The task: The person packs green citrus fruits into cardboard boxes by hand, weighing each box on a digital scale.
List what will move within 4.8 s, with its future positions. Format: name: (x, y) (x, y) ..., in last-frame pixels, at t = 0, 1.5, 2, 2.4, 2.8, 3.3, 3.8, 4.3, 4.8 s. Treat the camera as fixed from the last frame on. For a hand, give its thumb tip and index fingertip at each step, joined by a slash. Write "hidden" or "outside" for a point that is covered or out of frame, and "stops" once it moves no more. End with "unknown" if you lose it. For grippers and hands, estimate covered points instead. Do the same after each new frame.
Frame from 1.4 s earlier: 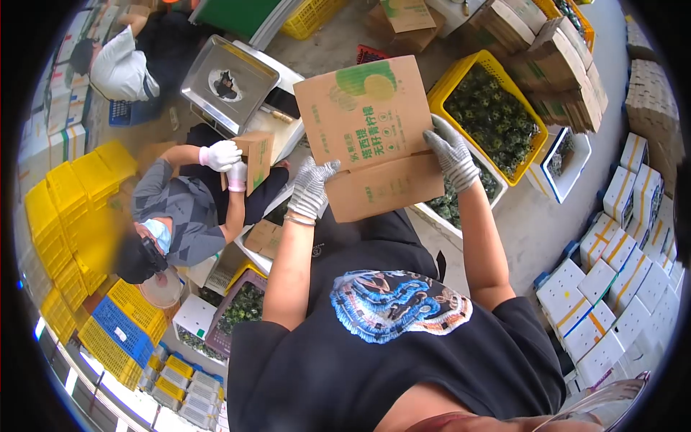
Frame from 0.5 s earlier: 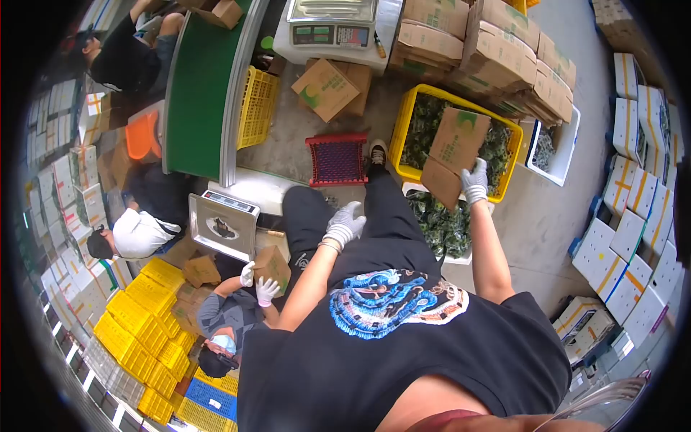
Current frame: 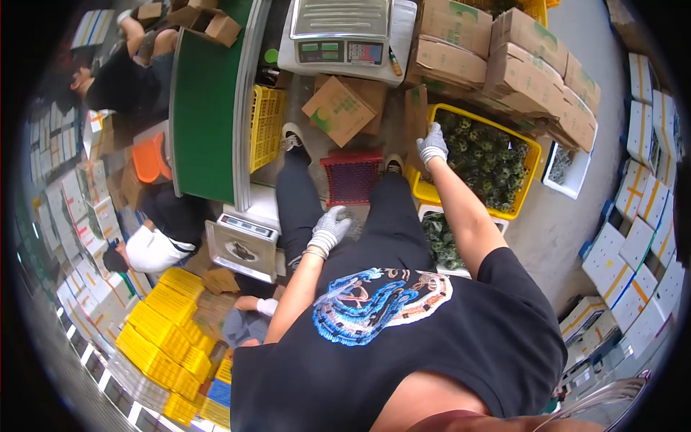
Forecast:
flattened printed cardboard box: (417, 119) hidden hidden (423, 85) (358, 101) (357, 134) stops
open printed cardboard box: (339, 110) (336, 112) (338, 113) (316, 118) (270, 110) (344, 102) (339, 119) (370, 121) (374, 101)
left hand: (348, 221)/(343, 209) (325, 125)/(322, 123) (331, 124)/(337, 119) (302, 134)/(313, 125) (272, 139)/(269, 122) (335, 129)/(325, 107) (310, 109)/(303, 100) (356, 119)/(358, 101) (361, 104)/(363, 78)
right hand: (420, 139)/(432, 126) (407, 119)/(413, 119) (413, 123)/(414, 120) (421, 124)/(425, 119) (368, 99)/(363, 89) (357, 98)/(374, 81) (352, 108)/(358, 90) (366, 128)/(372, 115) (441, 222)/(460, 228)

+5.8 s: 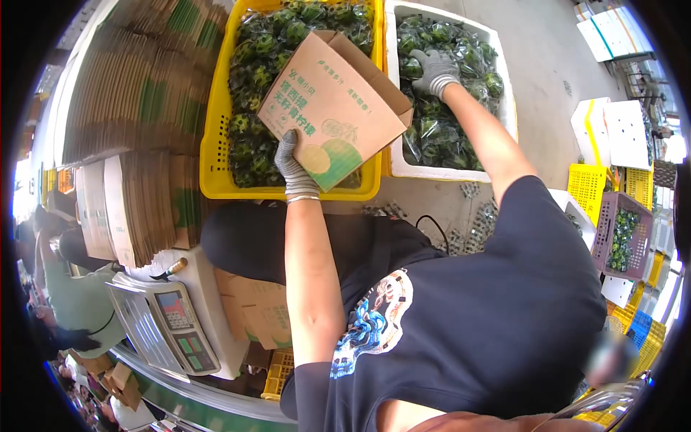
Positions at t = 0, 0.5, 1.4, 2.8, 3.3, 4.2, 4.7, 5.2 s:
open printed cardboard box: (335, 110) (349, 108) (358, 121) (292, 123) (138, 215) (138, 346) stops
handful of wrapped limes: hidden (465, 74) (399, 74) hidden hidden hidden hidden hidden
left hand: (293, 130)/(303, 116) (302, 130)/(314, 115) (308, 133)/(317, 121) (248, 169)/(263, 129) (156, 292)/(137, 261) (201, 405)/(201, 407) (279, 341)/(280, 342) (313, 299)/(274, 293)
right hand: (419, 82)/(414, 50) (451, 87)/(462, 63) (412, 86)/(406, 59) (321, 117)/(320, 42) (216, 266)/(190, 243) (150, 265)/(137, 265) (315, 192)/(314, 183) (315, 159)/(314, 152)

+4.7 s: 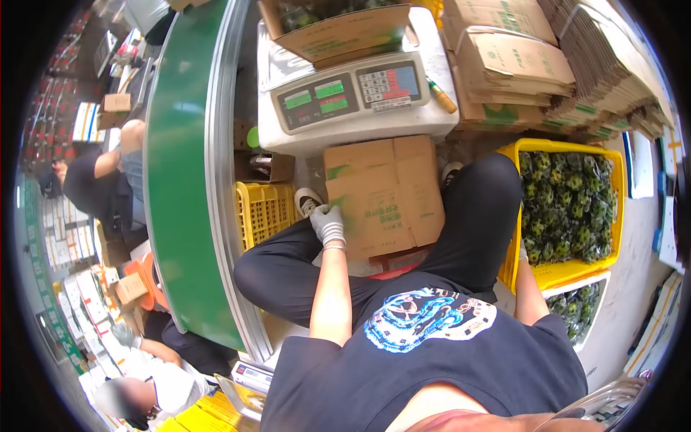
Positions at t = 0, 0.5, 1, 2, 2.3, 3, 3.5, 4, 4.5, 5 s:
plastic-wrapped lime: hidden hidden hidden hidden (267, 13) (224, 145) (247, 137) (239, 137) (306, 79) (372, 154)
plastic-wrapped lime: hidden hidden hidden hidden hidden hidden (522, 215) (549, 195) outside (355, 119)
left hand: (334, 207)/(328, 207) (403, 248)/(409, 208) (385, 187)/(367, 152) (302, 8)/(298, 6) outside (267, 139)/(272, 133) (281, 141)/(301, 111) (255, 114)/(232, 88) (300, 68)/(268, 32) (328, 108)/(337, 85)
right hand: (496, 236)/(498, 232) (526, 237)/(528, 235) (537, 240)/(540, 227) (502, 226)/(512, 218) (503, 239)/(520, 221) (501, 236)/(509, 223) (519, 217)/(525, 208) (539, 195)/(550, 185) outside (328, 139)/(342, 93)

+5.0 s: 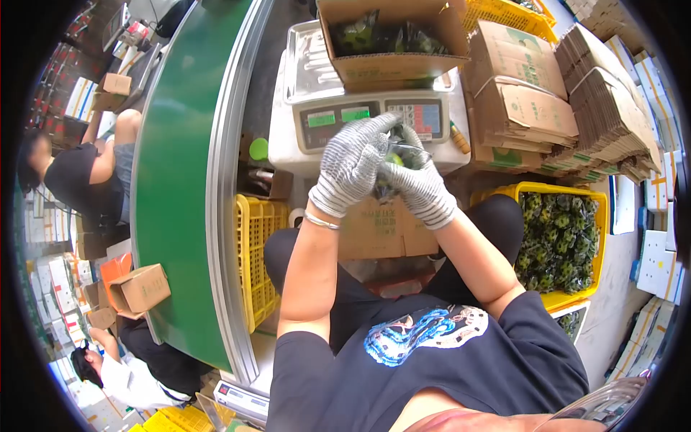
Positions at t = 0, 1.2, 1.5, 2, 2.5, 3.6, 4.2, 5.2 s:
open printed cardboard box: (391, 41) (391, 41) (391, 41) (391, 41) (391, 41) (391, 41) (392, 30) (405, 64)
plastic-wrapped lime: (383, 184) (386, 216) stops
plastic-wrapped lime: (402, 154) (376, 10) (484, 150) hidden hidden hidden hidden hidden
left hand: (383, 140)/(393, 119) (330, 46)/(313, 23) (339, 42)/(335, 21) (304, 93)/(284, 77) (305, 96)/(292, 76) (285, 67)/(267, 44) (334, 6)/(334, 22) (306, 56)/(306, 48)
right hand: (377, 171)/(388, 125) (410, 10)/outside (468, 168)/(473, 131) (541, 251)/(544, 249) (539, 266)/(554, 265) (477, 86)/(501, 59) (427, 29)/(443, 1) (530, 103)/(507, 81)

